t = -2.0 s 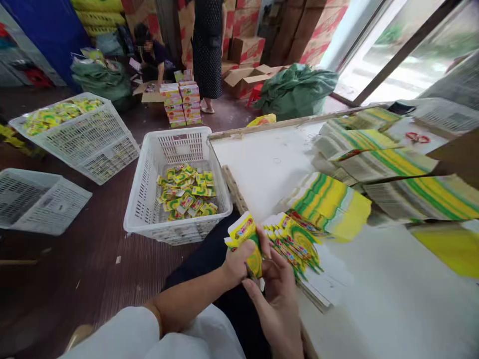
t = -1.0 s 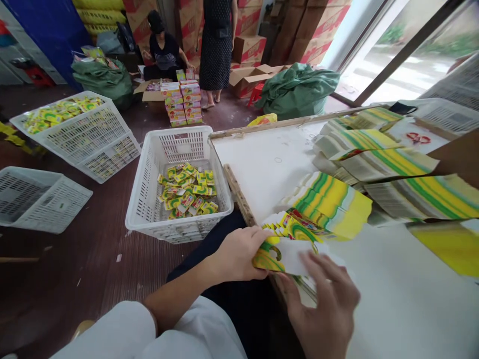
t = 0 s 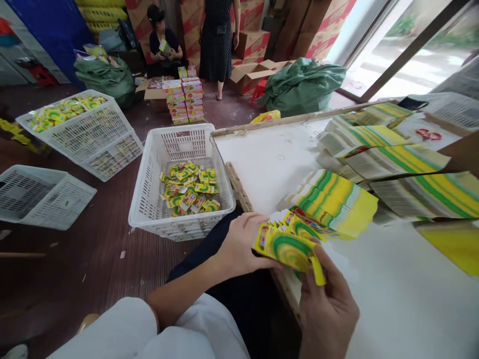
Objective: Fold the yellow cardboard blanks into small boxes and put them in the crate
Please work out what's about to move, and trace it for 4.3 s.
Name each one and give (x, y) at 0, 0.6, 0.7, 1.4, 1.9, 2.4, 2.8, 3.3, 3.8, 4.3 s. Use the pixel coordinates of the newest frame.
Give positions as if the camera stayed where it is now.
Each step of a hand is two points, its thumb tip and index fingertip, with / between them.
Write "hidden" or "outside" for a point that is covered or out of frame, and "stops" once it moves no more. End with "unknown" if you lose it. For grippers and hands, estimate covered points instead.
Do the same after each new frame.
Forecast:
yellow cardboard box blank: (288, 249) (245, 235) (216, 207) hidden hidden hidden hidden hidden hidden hidden
yellow cardboard box blank: hidden hidden hidden (285, 242) (281, 248) (297, 259) (261, 250) (268, 244) (276, 252) (280, 254)
left hand: (287, 275)/(271, 222) (241, 221)/(241, 212) (196, 195)/(212, 191) (286, 263)/(285, 233) (281, 269)/(289, 244) (284, 270)/(262, 217) (269, 253)/(289, 257) (275, 271)/(276, 235) (277, 244)/(273, 243) (282, 283)/(279, 241)
right hand: (295, 263)/(303, 244) (271, 263)/(284, 240) (290, 261)/(309, 245) (294, 262)/(296, 256) (295, 263)/(299, 258) (296, 269)/(305, 279) (261, 276)/(265, 283) (266, 272)/(271, 259) (286, 273)/(284, 272) (290, 274)/(300, 258)

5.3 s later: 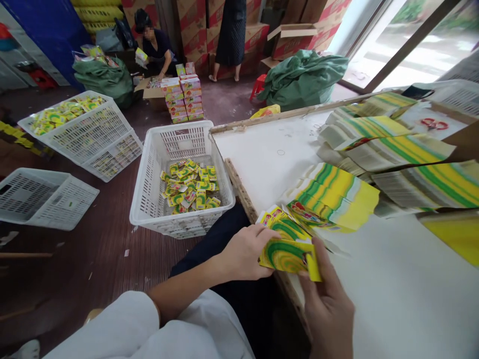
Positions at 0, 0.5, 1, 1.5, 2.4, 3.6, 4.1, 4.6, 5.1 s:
yellow cardboard box blank: (289, 255) (284, 257) (274, 251) hidden hidden hidden hidden hidden hidden
yellow cardboard box blank: hidden hidden hidden (322, 235) (279, 229) (288, 236) (286, 236) (280, 241) (286, 239)
left hand: (275, 272)/(282, 241) (281, 277)/(283, 245) (265, 258)/(271, 233) (240, 218)/(235, 195) (277, 240)/(279, 235) (289, 256)/(285, 264) (292, 255)/(285, 269) (294, 267)/(289, 267) (286, 248)/(283, 242)
right hand: (294, 265)/(311, 241) (285, 271)/(282, 256) (287, 268)/(292, 243) (335, 244)/(330, 238) (289, 263)/(282, 257) (322, 249)/(316, 235) (315, 253)/(313, 244) (299, 264)/(304, 248) (302, 260)/(297, 244)

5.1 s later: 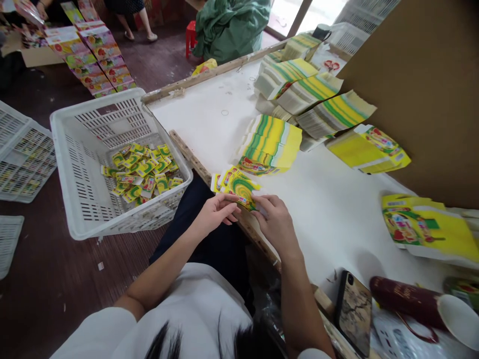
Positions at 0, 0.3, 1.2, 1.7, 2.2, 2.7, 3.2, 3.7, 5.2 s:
yellow cardboard box blank: (241, 196) (242, 195) (243, 197) (244, 196) (251, 201) (235, 206) (226, 205) (222, 203) (197, 202)
left hand: (240, 205)/(239, 200) (240, 205)/(239, 200) (243, 208)/(242, 200) (245, 209)/(244, 201) (248, 214)/(243, 201) (247, 225)/(251, 212) (237, 209)/(249, 201) (237, 207)/(244, 200) (191, 202)/(213, 205)
right hand: (256, 208)/(250, 197) (254, 208)/(250, 195) (254, 209)/(252, 196) (250, 205)/(253, 197) (268, 203)/(271, 202) (250, 218)/(251, 218) (241, 219)/(244, 222) (238, 220)/(240, 222) (204, 237)/(210, 222)

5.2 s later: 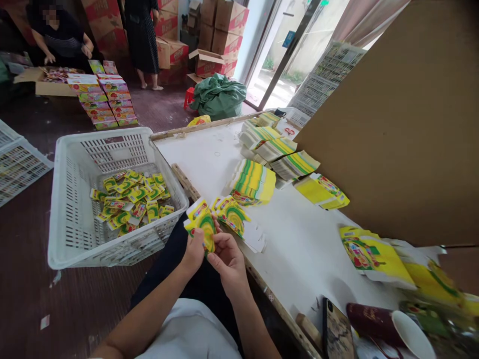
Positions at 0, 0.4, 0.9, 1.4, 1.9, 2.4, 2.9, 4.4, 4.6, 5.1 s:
yellow cardboard box blank: (202, 223) (195, 222) (190, 229) (211, 228) (223, 226) (230, 228) (234, 230) (232, 233) stops
left hand: (198, 222)/(213, 228) (194, 221)/(210, 222) (177, 212)/(192, 218) (206, 219)/(205, 216) (227, 245)/(216, 225) (231, 251)/(221, 216) (231, 250)/(229, 217) (229, 255)/(229, 223) stops
right hand: (208, 254)/(212, 242) (202, 247)/(209, 241) (191, 255)/(192, 235) (228, 237)/(222, 236) (236, 237)/(251, 216) (237, 228)/(226, 226) (238, 225)/(229, 214) (229, 235)/(225, 217) (229, 233)/(226, 216) (233, 229)/(228, 215)

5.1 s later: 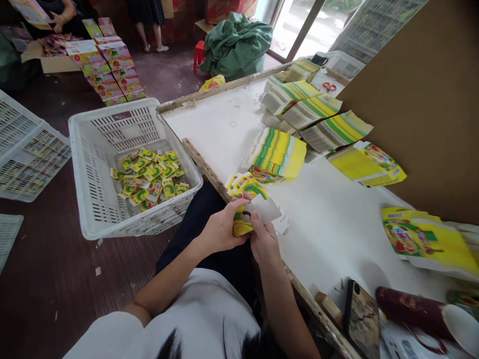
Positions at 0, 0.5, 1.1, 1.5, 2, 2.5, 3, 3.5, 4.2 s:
left hand: (246, 235)/(248, 203) (246, 236)/(249, 203) (247, 236)/(249, 203) (247, 233)/(250, 206) (249, 233)/(250, 206) (244, 225)/(244, 204) (249, 229)/(248, 206) stops
right hand: (252, 210)/(245, 195) (252, 210)/(245, 195) (258, 210)/(246, 196) (255, 216)/(244, 203) (247, 226)/(256, 194) (255, 218)/(274, 193) (274, 223)/(281, 193) (272, 221)/(272, 194) (270, 220)/(268, 194)

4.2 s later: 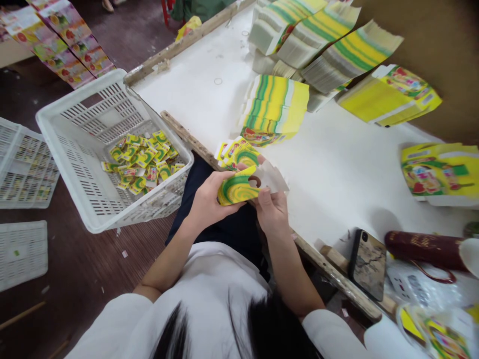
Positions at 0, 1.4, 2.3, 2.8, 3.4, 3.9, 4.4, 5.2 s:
yellow cardboard box blank: (242, 186) (240, 189) (237, 189) (234, 188) (234, 183) (232, 182) hidden hidden
left hand: (244, 203)/(237, 176) (241, 203)/(237, 179) (241, 203)/(236, 181) (238, 203)/(234, 179) (225, 180)/(213, 175) (224, 179)/(210, 173) (171, 166)/(142, 156) (249, 176)/(250, 165)
right hand: (261, 187)/(258, 158) (244, 199)/(235, 182) (239, 195)/(232, 188) (237, 194)/(232, 184) (241, 197)/(242, 182) (233, 193)/(246, 172) (274, 161)/(277, 153) (262, 169)/(258, 159)

